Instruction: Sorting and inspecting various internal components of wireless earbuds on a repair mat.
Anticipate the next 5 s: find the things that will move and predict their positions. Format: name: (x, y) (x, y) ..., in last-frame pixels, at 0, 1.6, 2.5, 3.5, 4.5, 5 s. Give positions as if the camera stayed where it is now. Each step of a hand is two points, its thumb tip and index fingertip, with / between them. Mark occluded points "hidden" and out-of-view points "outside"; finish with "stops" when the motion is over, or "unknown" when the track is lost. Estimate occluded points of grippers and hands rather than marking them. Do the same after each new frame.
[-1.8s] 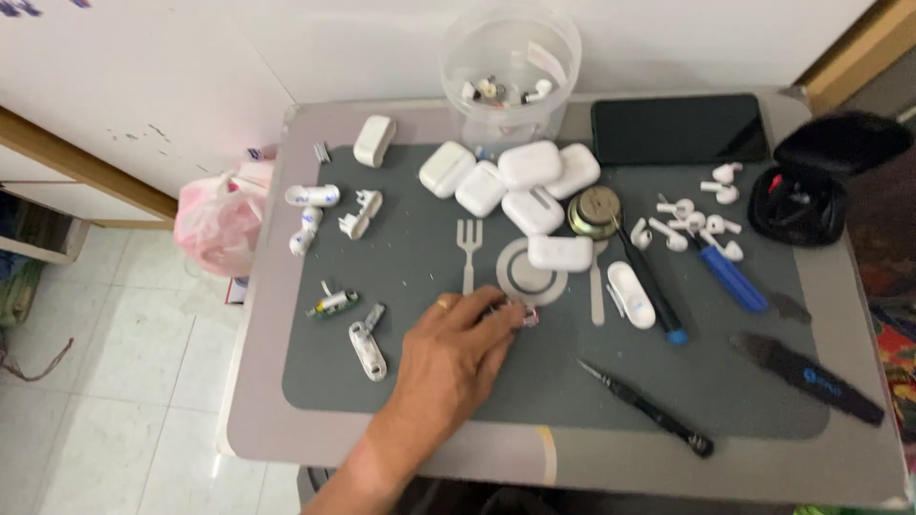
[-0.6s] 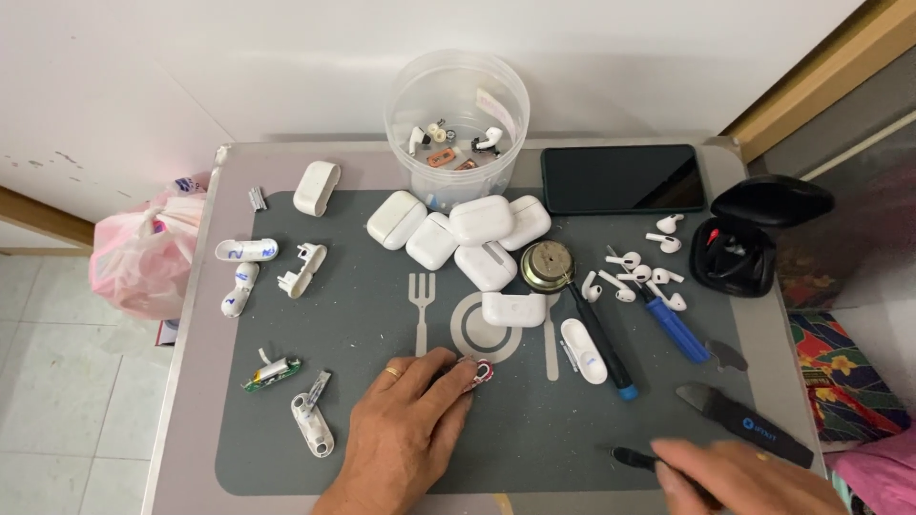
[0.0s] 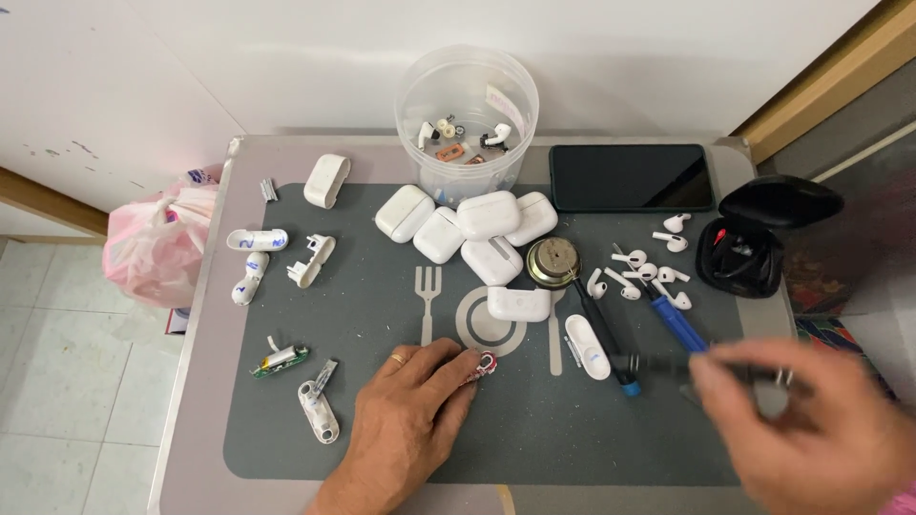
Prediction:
red circuit board assembly with white frame: (482, 366) (468, 373) (475, 372) (468, 373) (462, 374) (460, 374)
black precision screwdriver: (708, 370) hidden (553, 336) (521, 366) (511, 362) (493, 385)
left hand: (471, 379)/(477, 356) (460, 381)/(467, 357) (464, 379)/(471, 360) (463, 379)/(464, 353) (458, 384)/(457, 362) (458, 383)/(455, 362)

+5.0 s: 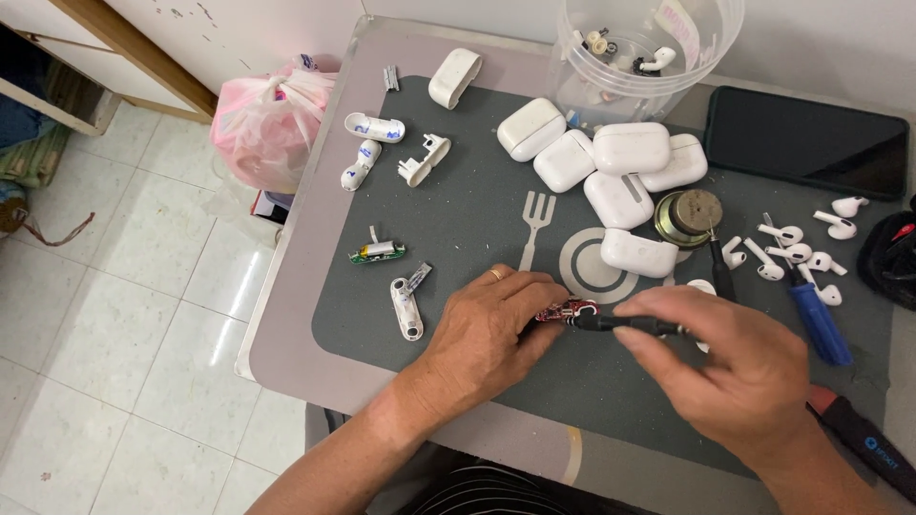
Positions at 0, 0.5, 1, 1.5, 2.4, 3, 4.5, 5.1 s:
red circuit board assembly with white frame: (570, 310) (572, 312) hidden hidden (571, 308) hidden hidden (599, 311)
black precision screwdriver: (627, 325) (573, 332) hidden hidden hidden hidden hidden hidden
left hand: (563, 319)/(569, 296) (561, 318)/(568, 296) (560, 314)/(562, 298) (559, 318)/(554, 305) (554, 320)/(559, 300) (546, 319)/(535, 316) (547, 325)/(558, 321) (582, 334)/(586, 324)
right hand: (622, 327)/(642, 297) (595, 343)/(590, 327) (558, 323)/(528, 316) (539, 332)/(529, 318) (538, 345)/(525, 345) (538, 342)/(502, 313) (531, 362)/(496, 335) (556, 355)/(498, 332)

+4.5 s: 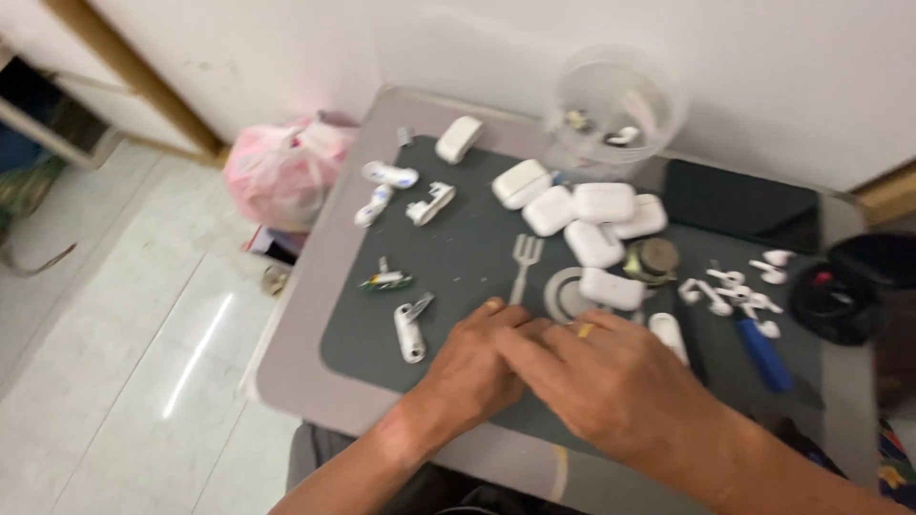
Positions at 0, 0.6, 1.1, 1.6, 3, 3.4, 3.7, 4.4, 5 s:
red circuit board assembly with white frame: hidden (581, 332) (573, 339) (545, 310) (597, 309) (589, 298) (547, 324) (553, 334) (571, 318)
left hand: (537, 346)/(546, 342) (567, 351)/(570, 344) (558, 356)/(565, 333) (538, 321)/(540, 305) (597, 307)/(604, 280) (582, 276)/(581, 260) (557, 303)/(563, 287) (542, 296)/(563, 293) (582, 336)/(589, 298)
right hand: (530, 361)/(499, 341) (549, 359)/(502, 337) (517, 391)/(546, 410) (566, 439)/(572, 441) (603, 327)/(608, 289) (597, 323)/(597, 276) (552, 341)/(555, 325) (569, 345)/(571, 314) (587, 334)/(587, 299)

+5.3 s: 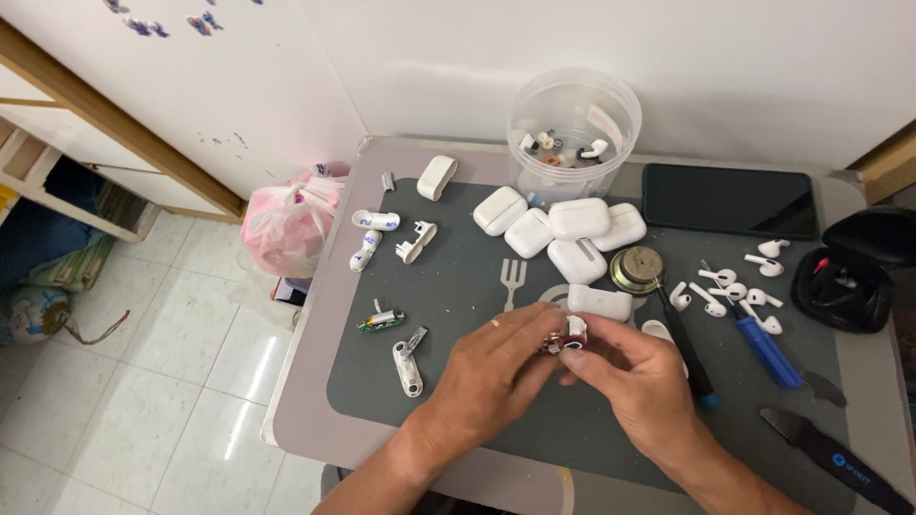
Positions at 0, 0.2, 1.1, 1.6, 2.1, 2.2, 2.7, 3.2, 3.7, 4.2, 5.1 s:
red circuit board assembly with white frame: (564, 338) (570, 343) (568, 342) (555, 359) (561, 364) (562, 364) (566, 362) (580, 361) (589, 358) (603, 344) (572, 347)
left hand: (557, 355)/(556, 316) (549, 350)/(560, 322) (546, 349)/(547, 299) (554, 351)/(558, 349) (565, 353)/(567, 359) (566, 352)/(569, 358) (561, 368)/(578, 355) (586, 367)/(606, 355) (573, 369)/(606, 349) (586, 341)/(614, 315) (563, 360)/(568, 356)
right hand: (569, 357)/(563, 316) (576, 360)/(559, 323) (577, 365)/(564, 324) (570, 372)/(551, 345) (578, 368)/(555, 345) (581, 363)/(556, 346) (583, 357)/(559, 339) (597, 347)/(567, 330) (613, 346)/(589, 321) (615, 323)/(596, 303) (581, 356)/(576, 326)

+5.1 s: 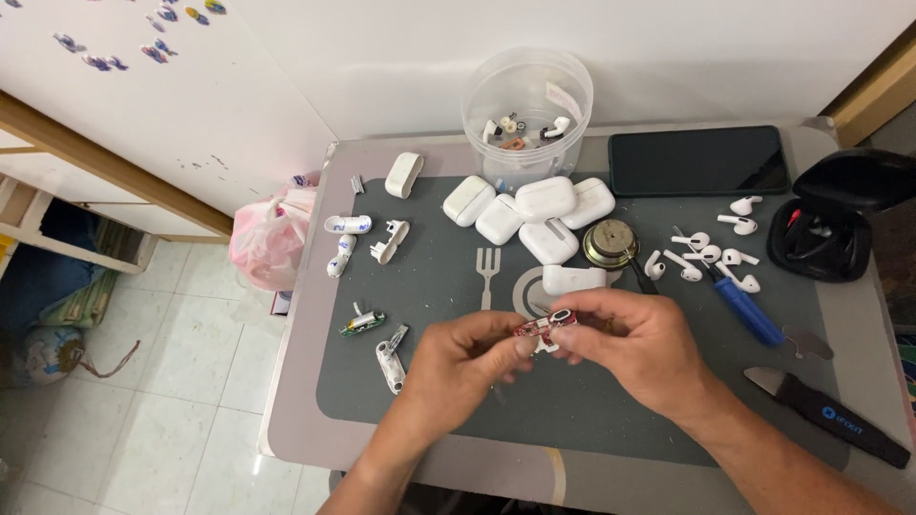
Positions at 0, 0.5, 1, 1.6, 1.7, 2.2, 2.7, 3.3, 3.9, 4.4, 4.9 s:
red circuit board assembly with white frame: (545, 329) (539, 334) (547, 330) (522, 367) (521, 371) (515, 360) (519, 345) (486, 332) (485, 331) (445, 311) (454, 304)
white charging case outer shell: (574, 279) (574, 279) (574, 279) (574, 279) (574, 279) (574, 279) (574, 279) (573, 279) (589, 285) (520, 351) (513, 375)
left hand: (533, 344)/(541, 339) (524, 309)/(542, 341) (528, 301)/(540, 353) (515, 385)/(523, 377) (510, 376)/(517, 364) (510, 364)/(510, 340) (514, 357)/(511, 325) (482, 340)/(477, 315) (482, 343)/(477, 316) (432, 317)/(450, 327) (443, 317)/(456, 319)
right hand: (557, 337)/(550, 307) (558, 328)/(543, 314) (565, 308)/(544, 313) (535, 381)/(517, 345) (530, 383)/(516, 347) (524, 365)/(523, 337) (657, 311)/(659, 285) (597, 306)/(592, 271) (580, 316)/(619, 286) (535, 363)/(537, 330) (530, 387)/(522, 352)

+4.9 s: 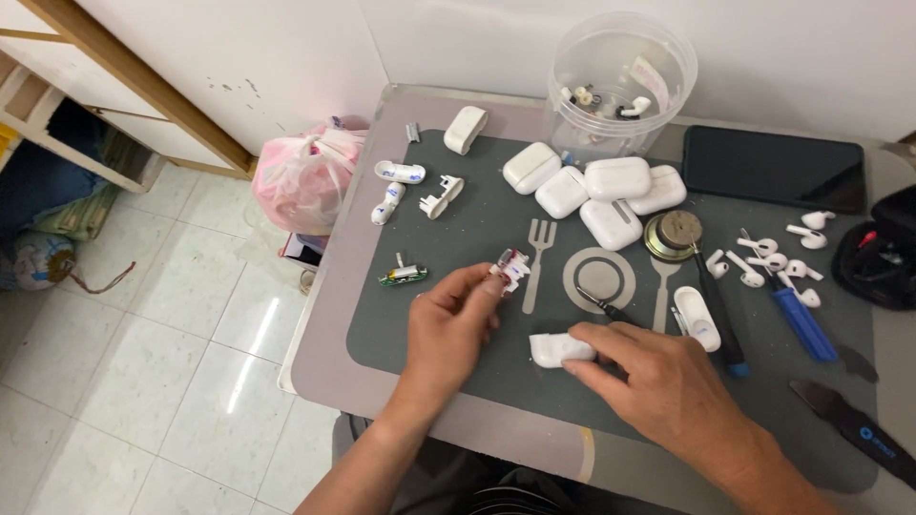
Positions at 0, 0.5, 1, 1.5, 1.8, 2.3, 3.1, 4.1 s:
red circuit board assembly with white frame: (510, 269) (530, 286) (536, 288) (538, 282) (551, 289) (555, 274) (579, 311) (557, 275)
white charging case outer shell: (561, 349) (571, 367) (582, 394) stops
white oval charging case lid: (696, 318) (696, 318) (697, 310) (681, 291) (690, 295) (654, 272) (615, 295) (661, 270)
left hand: (497, 280)/(508, 284) (530, 299)/(520, 273) (534, 302)/(525, 277) (535, 300)/(536, 288) (550, 303)/(553, 293) (555, 296)/(553, 278) (567, 311)/(587, 309) (553, 294)/(552, 264)
right hand: (572, 365)/(570, 329) (583, 382)/(583, 377) (696, 335)/(708, 313) (693, 310)/(691, 305) (688, 290)/(674, 291) (640, 290)/(626, 259) (605, 324)/(599, 281) (651, 288)/(650, 255)

